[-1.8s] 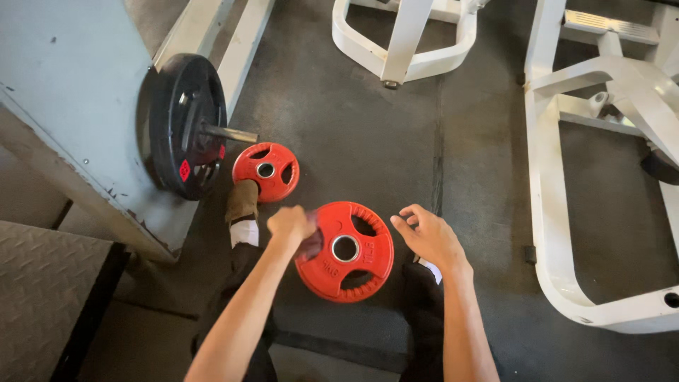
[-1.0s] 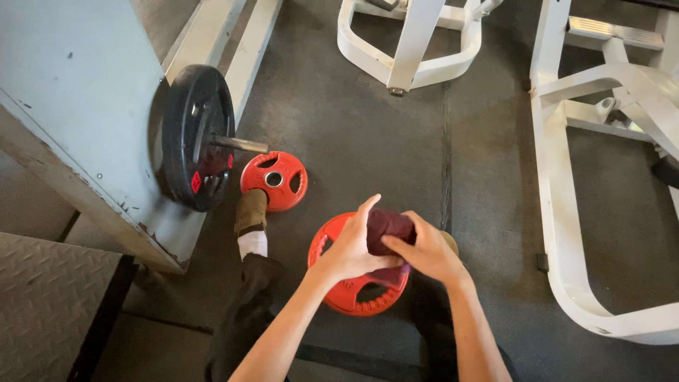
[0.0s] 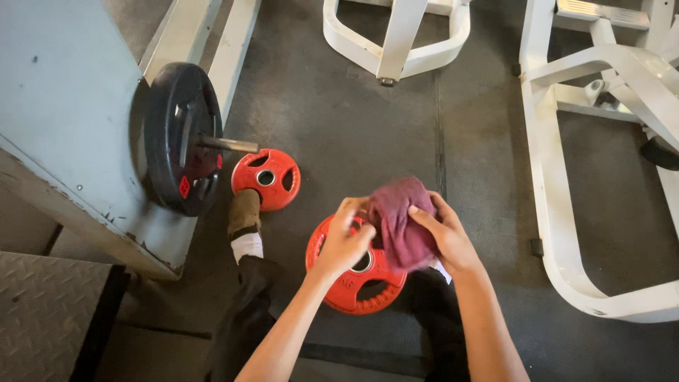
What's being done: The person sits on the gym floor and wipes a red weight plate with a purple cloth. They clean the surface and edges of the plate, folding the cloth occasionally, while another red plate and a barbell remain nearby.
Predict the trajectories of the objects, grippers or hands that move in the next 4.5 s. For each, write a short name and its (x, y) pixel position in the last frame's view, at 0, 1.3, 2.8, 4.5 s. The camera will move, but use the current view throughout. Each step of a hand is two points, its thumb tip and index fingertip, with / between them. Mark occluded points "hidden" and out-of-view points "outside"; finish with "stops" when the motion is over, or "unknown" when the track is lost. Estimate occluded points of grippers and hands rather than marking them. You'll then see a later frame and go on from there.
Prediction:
purple cloth: (404, 223) (359, 214) (385, 234) (382, 240)
black smartphone: hidden hidden (467, 317) (468, 302)
left hand: (370, 241)/(380, 211) (318, 192)/(330, 184) (390, 239)/(372, 210) (390, 259)/(379, 231)
right hand: (404, 215)/(406, 199) (373, 253)/(378, 234) unknown

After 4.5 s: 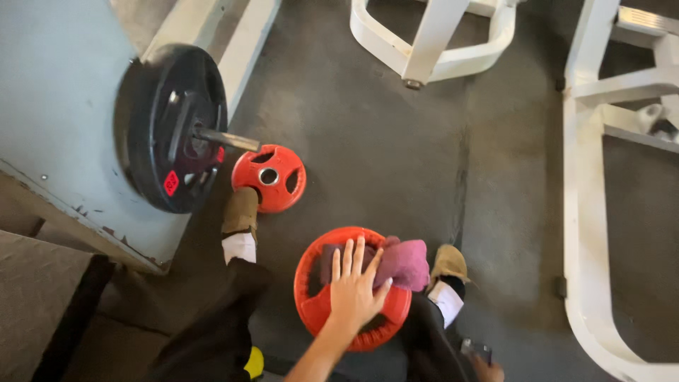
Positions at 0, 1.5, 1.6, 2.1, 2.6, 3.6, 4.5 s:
purple cloth: (384, 264) (394, 252) (394, 252) (382, 273) (384, 260) (372, 265) (408, 210)
black smartphone: (476, 353) hidden hidden (620, 293) outside hidden hidden
left hand: (390, 287)/(382, 254) (393, 267)/(392, 236) (394, 268)/(391, 238) (383, 297)/(380, 263) (383, 277)/(382, 247) (354, 304)/(360, 252) (402, 297)/(385, 287)

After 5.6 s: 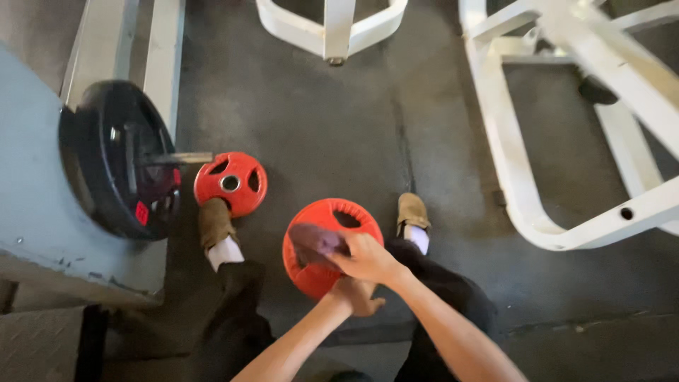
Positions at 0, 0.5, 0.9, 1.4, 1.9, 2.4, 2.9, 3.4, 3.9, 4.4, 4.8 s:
purple cloth: (316, 244) (354, 227) (352, 220) (333, 243) (320, 221) (349, 182) (329, 234) (321, 259) (323, 228) (331, 206) (300, 207)
left hand: (385, 308)/(375, 291) (343, 267)/(331, 261) (321, 244)/(310, 215) (328, 233)/(312, 223) (306, 211)/(298, 202) (315, 226)/(302, 212) (337, 228)/(326, 212) (333, 231)/(333, 227) (331, 221)/(315, 191) (320, 216)/(313, 199) (285, 203)/(270, 187)
right hand: (333, 259)/(343, 255) (335, 248)/(345, 230) (335, 239)/(342, 239) (328, 232)/(329, 236) (325, 224)/(326, 219) (345, 221)/(353, 202) (322, 263)/(319, 236) (329, 282)/(325, 266) (322, 221)/(315, 216) (343, 209)/(338, 204) (310, 250)/(311, 225)

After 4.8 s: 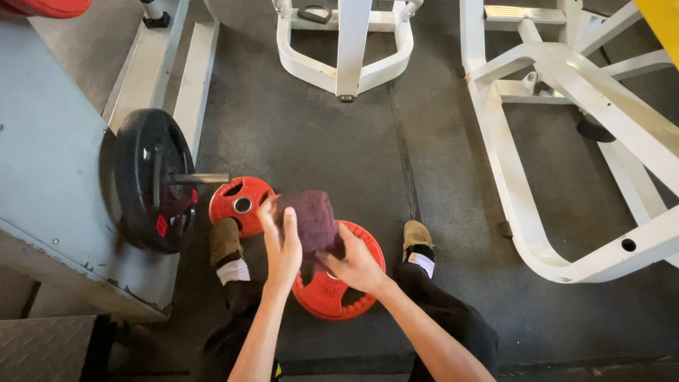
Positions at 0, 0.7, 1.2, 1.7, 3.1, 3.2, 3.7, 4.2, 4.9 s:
purple cloth: (309, 221) (314, 198) (323, 254) (338, 243) (345, 220) (343, 222) (300, 250) (343, 232) (340, 220)
left hand: (295, 216)/(283, 202) (326, 230)/(320, 219) (348, 252)/(332, 231) (365, 249)/(353, 225) (380, 237)/(366, 237) (357, 227)/(337, 230) (319, 225)/(314, 242) (346, 222)/(339, 223) (346, 231)/(335, 209)
right hand: (316, 262)/(318, 239) (369, 229)/(370, 200) (383, 214)/(383, 205) (410, 211)/(409, 202) (383, 212)/(381, 206) (385, 213)/(383, 207) (352, 220)/(359, 211) (346, 209)/(345, 198) (365, 203)/(363, 202)

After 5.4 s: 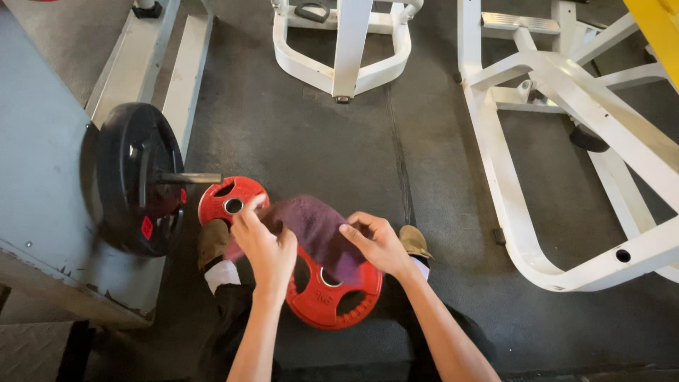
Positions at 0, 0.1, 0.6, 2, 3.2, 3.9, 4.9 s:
purple cloth: (308, 231) (314, 234) (339, 249) (316, 227) (351, 230) (351, 238) (333, 240)
left hand: (282, 230)/(267, 206) (290, 231)/(277, 222) (309, 228)/(310, 233) (298, 219)/(311, 213) (295, 238)/(289, 199) (264, 210)/(272, 204) (283, 222)/(281, 214)
right hand: (342, 234)/(343, 237) (347, 233)/(349, 236) (335, 231)/(337, 246) (348, 228)/(339, 233) (412, 216)/(408, 199) (426, 213)/(431, 209) (386, 220)/(390, 219)

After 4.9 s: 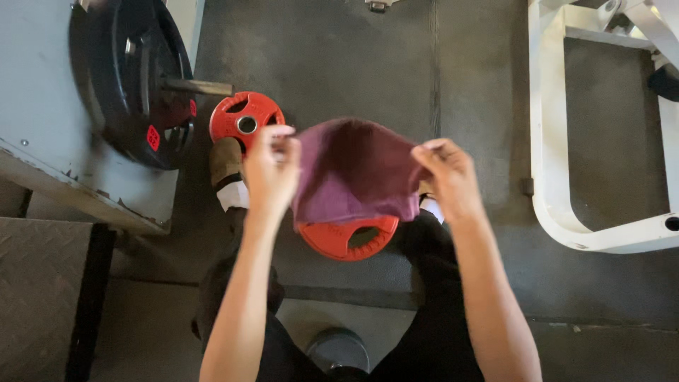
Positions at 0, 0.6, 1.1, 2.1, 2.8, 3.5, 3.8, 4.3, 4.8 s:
purple cloth: (353, 173) (369, 169) (383, 182) (352, 208) (360, 211) (373, 167) (351, 170) (361, 236) (345, 184)
left hand: (298, 148)/(296, 137) (369, 175)/(361, 133) (361, 176)/(341, 165) (324, 212)/(313, 186) (333, 202)/(317, 179) (311, 184)/(295, 164) (308, 181)/(293, 161) (301, 179)/(287, 160) (300, 182)/(286, 164)
right hand: (417, 157)/(422, 156) (375, 185)/(389, 162) (422, 160)/(421, 150) (354, 213)/(369, 177) (356, 218)/(373, 196) (374, 191)/(382, 168) (344, 202)/(329, 166) (371, 251)/(367, 234) (347, 213)/(329, 185)

